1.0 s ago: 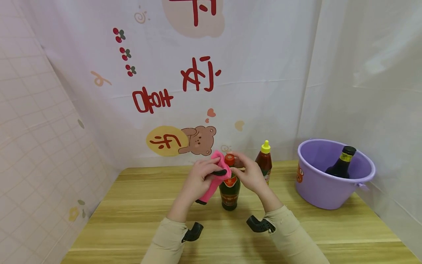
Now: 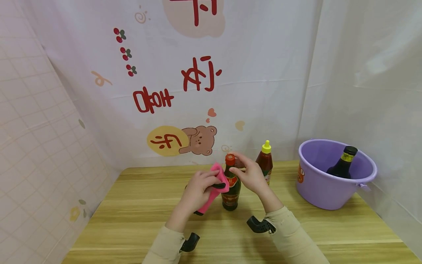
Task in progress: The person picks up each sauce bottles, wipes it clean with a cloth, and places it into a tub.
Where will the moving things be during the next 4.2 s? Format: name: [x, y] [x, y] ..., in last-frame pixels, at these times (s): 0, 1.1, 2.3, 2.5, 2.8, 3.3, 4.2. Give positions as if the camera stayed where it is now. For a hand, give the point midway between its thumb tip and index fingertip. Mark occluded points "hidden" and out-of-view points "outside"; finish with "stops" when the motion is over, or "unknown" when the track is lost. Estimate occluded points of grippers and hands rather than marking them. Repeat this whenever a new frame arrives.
pink cloth with black trim: [212, 191] [210, 202] [210, 209] [208, 208] [202, 194] [210, 179] [213, 187]
left hand: [218, 187] [215, 199] [217, 208] [214, 207] [208, 190] [216, 175] [220, 182]

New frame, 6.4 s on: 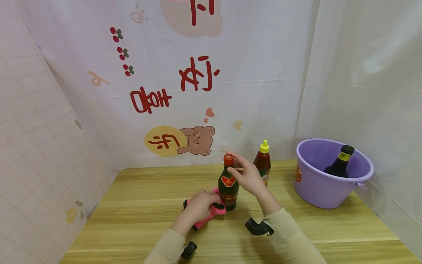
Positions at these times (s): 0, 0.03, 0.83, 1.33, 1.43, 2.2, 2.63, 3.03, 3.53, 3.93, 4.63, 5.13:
pink cloth with black trim: [209, 210] [209, 210] [200, 203] [198, 190] [199, 187] [213, 178] [211, 184] [209, 191] [207, 196] [207, 201] [207, 208] [205, 209]
left hand: [216, 208] [216, 208] [205, 199] [203, 185] [205, 181] [219, 174] [218, 180] [216, 187] [214, 193] [215, 198] [214, 204] [210, 204]

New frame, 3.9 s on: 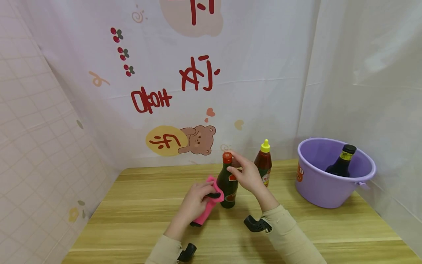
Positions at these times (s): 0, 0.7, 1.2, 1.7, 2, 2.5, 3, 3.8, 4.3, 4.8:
pink cloth with black trim: [208, 201] [208, 208] [205, 208] [206, 181] [213, 179] [213, 182] [211, 189] [207, 201] [208, 207] [209, 210]
left hand: [215, 198] [215, 203] [211, 203] [211, 175] [218, 174] [220, 178] [217, 185] [215, 197] [214, 203] [215, 207]

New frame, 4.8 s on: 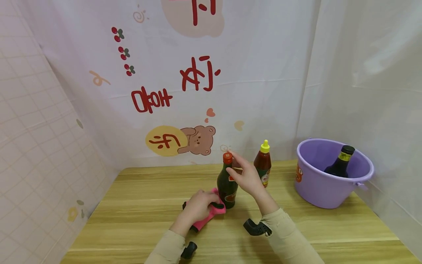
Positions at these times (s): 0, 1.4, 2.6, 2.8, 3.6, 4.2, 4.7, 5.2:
pink cloth with black trim: [208, 210] [201, 190] [212, 183] [211, 187] [208, 197] [208, 203] [209, 207] [203, 192]
left hand: [215, 206] [205, 185] [220, 178] [218, 182] [215, 193] [214, 200] [215, 204] [209, 189]

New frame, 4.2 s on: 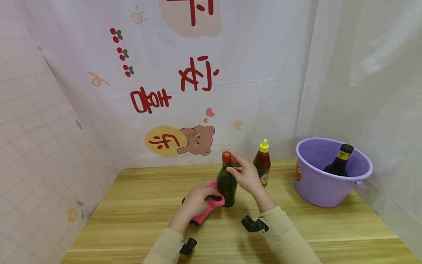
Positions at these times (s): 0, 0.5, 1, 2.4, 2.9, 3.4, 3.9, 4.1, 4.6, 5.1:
pink cloth with black trim: [207, 202] [209, 206] [202, 192] [212, 180] [209, 188] [207, 195] [207, 201] [207, 203] [208, 206] [208, 206]
left hand: [213, 199] [214, 204] [208, 188] [218, 177] [215, 184] [214, 191] [212, 197] [212, 199] [214, 203] [213, 203]

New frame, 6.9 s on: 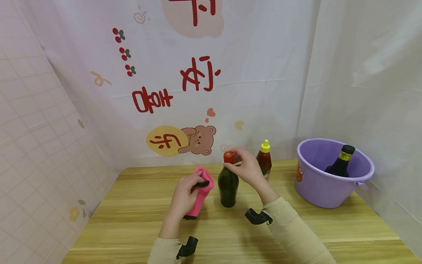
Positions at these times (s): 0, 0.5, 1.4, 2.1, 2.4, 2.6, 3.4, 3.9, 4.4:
pink cloth with black trim: [200, 193] [202, 193] [205, 196] [214, 201] [215, 202] stops
green bottle with red cap: [228, 182] [232, 183] [279, 155] [327, 121] [329, 124] [327, 128] [322, 144] [322, 150] [320, 153]
left hand: [203, 187] [204, 188] [208, 190] [219, 197] [221, 198] [221, 198] stops
right hand: [227, 160] [232, 161] [288, 128] [344, 87] [342, 92] [340, 97] [333, 120] [332, 130] [329, 135]

